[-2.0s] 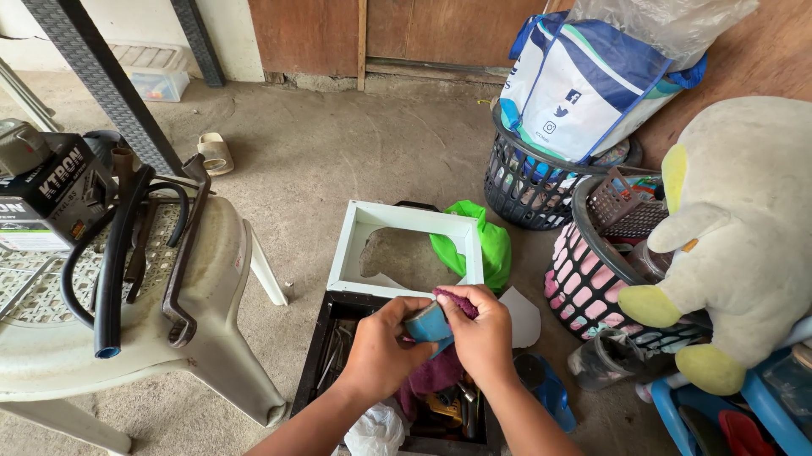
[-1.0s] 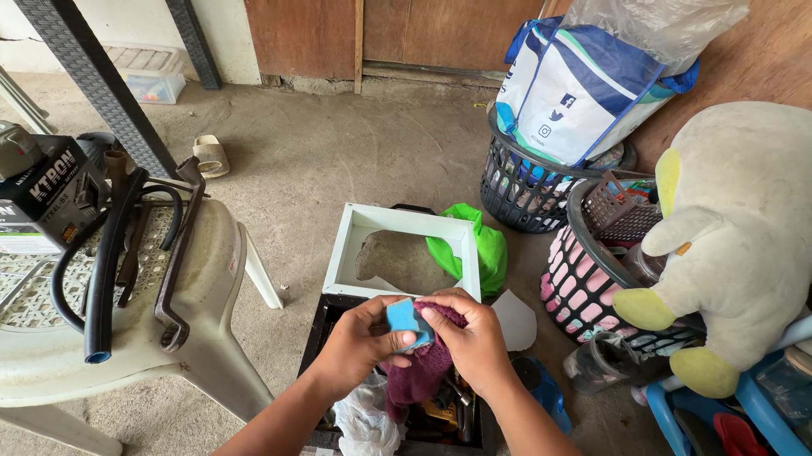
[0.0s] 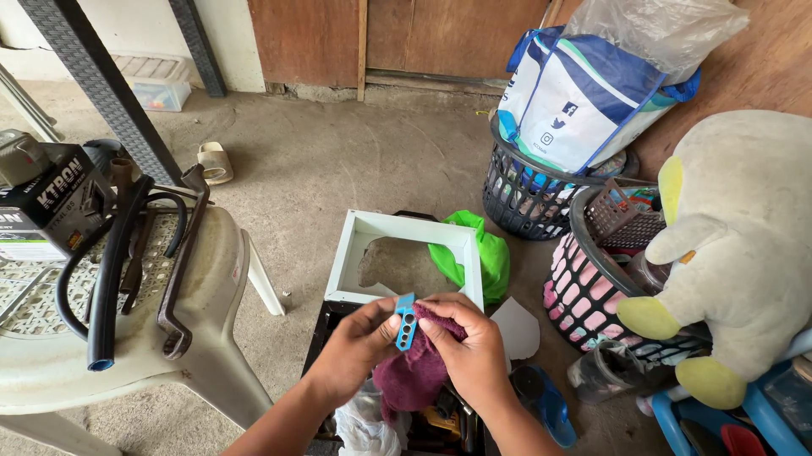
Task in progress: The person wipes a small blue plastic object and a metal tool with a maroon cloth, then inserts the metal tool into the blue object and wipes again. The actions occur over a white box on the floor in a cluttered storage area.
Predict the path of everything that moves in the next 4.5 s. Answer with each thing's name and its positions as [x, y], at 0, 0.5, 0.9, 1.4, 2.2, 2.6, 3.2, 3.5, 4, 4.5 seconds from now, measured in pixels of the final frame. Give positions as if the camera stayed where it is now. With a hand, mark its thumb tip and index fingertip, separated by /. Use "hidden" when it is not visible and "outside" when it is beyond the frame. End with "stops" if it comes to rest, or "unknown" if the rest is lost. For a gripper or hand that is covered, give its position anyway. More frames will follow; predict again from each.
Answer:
maroon cloth: [415, 371] [427, 390] [425, 385] [417, 395] [414, 386] stops
left hand: [399, 316]/[411, 304] [397, 325]/[416, 331] [387, 327]/[408, 330] [383, 314]/[410, 318] [384, 296]/[407, 310] [384, 300]/[402, 320] [384, 304]/[402, 313] [390, 306]/[394, 306] [415, 333]/[406, 301] [399, 315]/[388, 311]
right hand: [424, 320]/[420, 306] [423, 317]/[423, 304] [430, 316]/[430, 305] [414, 333]/[407, 318] [412, 330]/[414, 321] [407, 339]/[407, 329] [422, 327]/[421, 316] [412, 340]/[411, 329] [422, 332]/[423, 319] [431, 321]/[436, 310]

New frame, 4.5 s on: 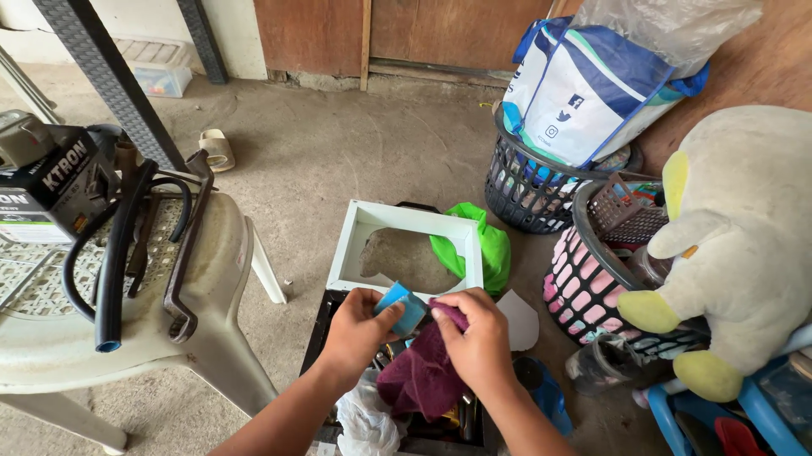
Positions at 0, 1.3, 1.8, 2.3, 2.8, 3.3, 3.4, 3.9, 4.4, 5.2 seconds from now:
small blue plastic hex key holder: [402, 309] [394, 301] [350, 288] [341, 296] [347, 297] [348, 291] [347, 289] [356, 289] [410, 297] [435, 305]
maroon cloth: [421, 376] [429, 390] [378, 374] [367, 375] [373, 374] [373, 380] [374, 380] [380, 385] [420, 386] [442, 386]
small thin metal hex keys: hidden hidden hidden hidden hidden hidden hidden hidden [350, 277] [410, 286]
left hand: [402, 305]/[391, 300] [392, 304]/[384, 286] [152, 228]/[155, 220] [44, 245]/[62, 242] [9, 252]/[7, 258] [19, 275]/[15, 272] [18, 275]/[13, 267] outside/[13, 231] [327, 295]/[330, 294] [386, 294]/[389, 289]
right hand: [434, 311]/[439, 300] [408, 317]/[405, 309] [350, 309]/[352, 302] [340, 319]/[340, 304] [347, 319]/[347, 306] [347, 313]/[347, 300] [348, 312]/[348, 300] [356, 311]/[357, 301] [413, 321]/[415, 303] [439, 325]/[439, 311]

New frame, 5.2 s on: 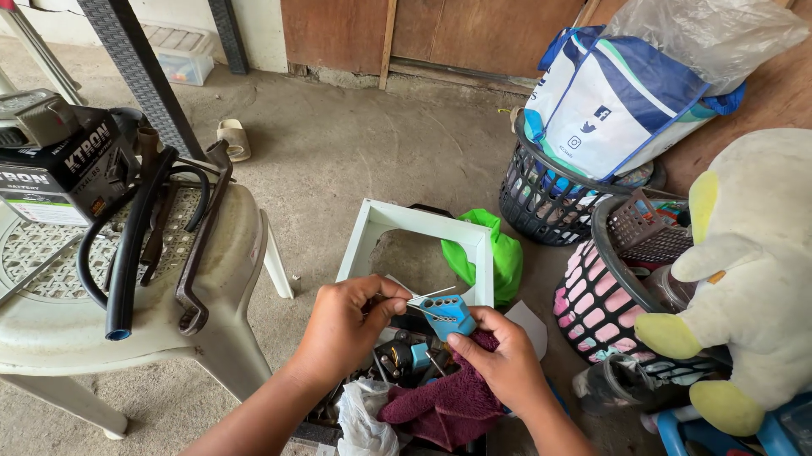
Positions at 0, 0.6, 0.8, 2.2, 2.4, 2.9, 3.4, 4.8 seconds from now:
small blue plastic hex key holder: [448, 317] [442, 321] [438, 325] [434, 336] [434, 335] [423, 344] [425, 342] [425, 335]
maroon cloth: [450, 403] [449, 408] [447, 409] [441, 414] [444, 414] [442, 419] [440, 417] [450, 414]
small thin metal hex keys: [425, 296] [426, 301] [418, 309] [424, 310] [415, 310] [415, 299] [421, 301] [420, 318]
left hand: [400, 303]/[403, 298] [400, 306]/[404, 302] [400, 310]/[403, 306] [417, 330]/[396, 337] [415, 328]/[405, 327] [417, 329]/[411, 317] [418, 327]/[419, 307] [424, 348]/[438, 308]
right hand: [451, 338]/[451, 323] [444, 342]/[446, 324] [441, 346]/[443, 325] [434, 354]/[434, 336] [434, 352]/[435, 343] [431, 360]/[429, 356] [426, 362]/[426, 350] [436, 365]/[444, 371]

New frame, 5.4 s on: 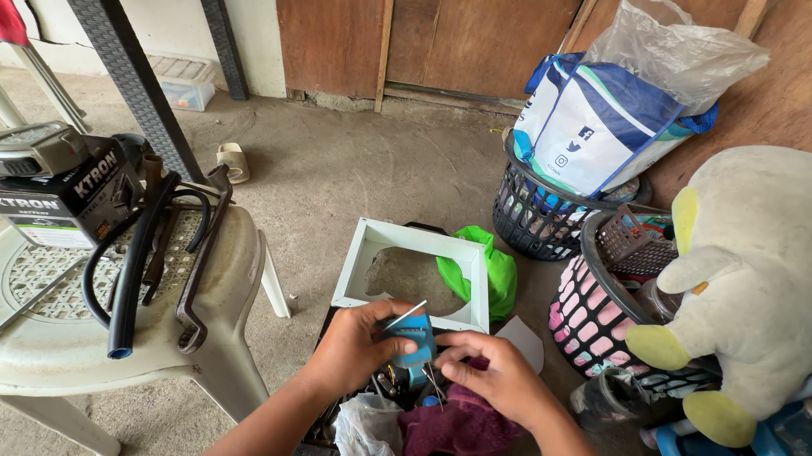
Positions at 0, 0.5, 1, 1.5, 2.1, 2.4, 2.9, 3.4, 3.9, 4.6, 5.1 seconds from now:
small blue plastic hex key holder: [411, 339] [429, 333] [434, 328] [434, 330] [429, 333] [426, 336] [424, 339] [417, 346] [412, 347] [421, 345] [422, 340]
maroon cloth: [459, 423] [454, 420] [453, 420] [452, 421] [451, 423] [449, 424] stops
small thin metal hex keys: [406, 315] [406, 300] [412, 307] [394, 307] [407, 312] [405, 325] [404, 327] [398, 330] [400, 330] [425, 335] [422, 333]
left hand: [415, 349]/[421, 314] [386, 313]/[385, 303] [385, 311]/[384, 306] [387, 307]/[380, 300] [390, 309]/[382, 303] [390, 310]/[381, 306] [387, 313]/[378, 307] [389, 318]/[381, 312] [397, 315]/[393, 308] [413, 344]/[412, 334] [405, 333]/[406, 323]
right hand: [441, 372]/[435, 347] [440, 353]/[436, 344] [443, 347]/[439, 341] [443, 347]/[439, 340] [438, 352]/[435, 342] [436, 354]/[434, 343] [435, 357]/[435, 342] [431, 364]/[431, 340] [426, 364]/[420, 351] [427, 359]/[419, 348] [430, 355]/[424, 344]

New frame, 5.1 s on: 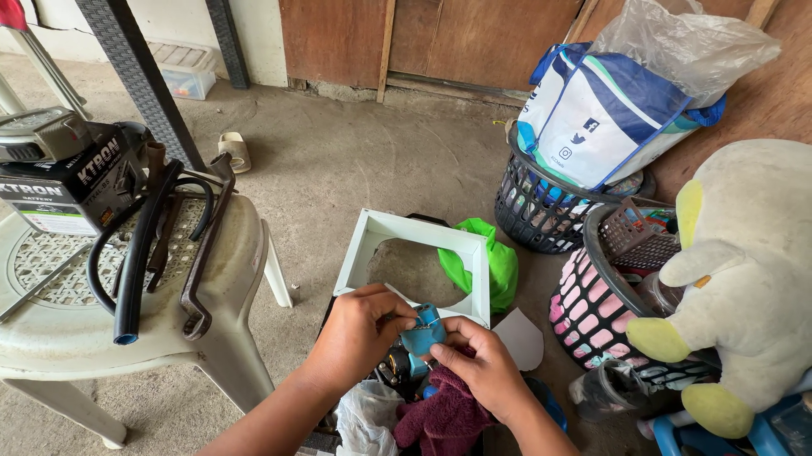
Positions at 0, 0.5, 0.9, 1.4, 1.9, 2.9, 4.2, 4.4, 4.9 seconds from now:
small blue plastic hex key holder: [425, 332] [426, 331] [415, 344] [414, 347] [395, 324] [348, 317] [375, 345] [382, 342] [380, 341]
maroon cloth: [447, 417] [447, 418] [441, 415] [440, 418] [454, 387] [387, 382] [411, 403] [418, 403] [409, 400]
long L-shaped metal hex key: [41, 281] [41, 281] [41, 281] [41, 281] [41, 281] [41, 281] [333, 271] [349, 270] [365, 285]
left hand: [409, 324]/[410, 314] [409, 338]/[412, 329] [412, 318]/[407, 312] [416, 329]/[406, 316] [400, 328]/[384, 313] [180, 236]/[180, 226] [335, 265]/[331, 266] [351, 267]/[344, 266] [375, 288]/[365, 286]
right hand: [432, 347]/[426, 336] [435, 347]/[429, 339] [423, 361]/[421, 345] [421, 359]/[419, 345] [497, 300]/[483, 309] [361, 342]/[364, 333] [393, 372]/[392, 353] [398, 367]/[398, 349] [396, 361]/[395, 345]

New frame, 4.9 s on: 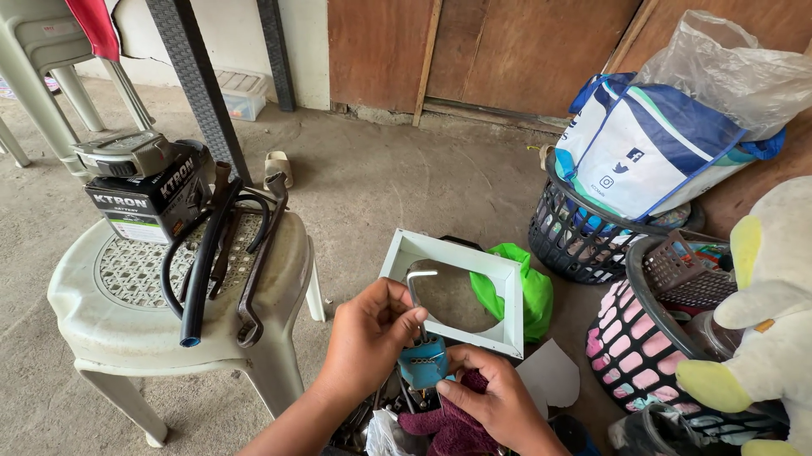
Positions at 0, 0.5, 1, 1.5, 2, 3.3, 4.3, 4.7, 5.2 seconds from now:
small blue plastic hex key holder: [422, 362] [420, 362] [423, 361] [416, 371] [418, 365] [429, 349] [446, 348] [451, 349] [433, 352]
maroon cloth: [450, 426] [452, 426] [451, 427] [452, 433] [445, 434] [462, 449] [460, 428] [459, 422] [451, 414]
long L-shaped metal hex key: [416, 307] [410, 304] [424, 318] [422, 325] [428, 356] [444, 365] [475, 356] [477, 364] [460, 358]
left hand: [422, 310]/[413, 307] [412, 297]/[400, 299] [427, 315]/[416, 296] [422, 312]/[420, 271] [429, 318]/[431, 292] [438, 336]/[439, 306] [462, 381]/[449, 309] [466, 386]/[453, 316] [445, 382]/[435, 326]
right hand: [439, 384]/[437, 368] [438, 385]/[436, 365] [441, 383]/[435, 370] [434, 392]/[428, 383] [433, 386]/[427, 384] [449, 389]/[449, 400] [458, 378]/[461, 376] [459, 369]/[454, 359] [447, 360]/[442, 340]

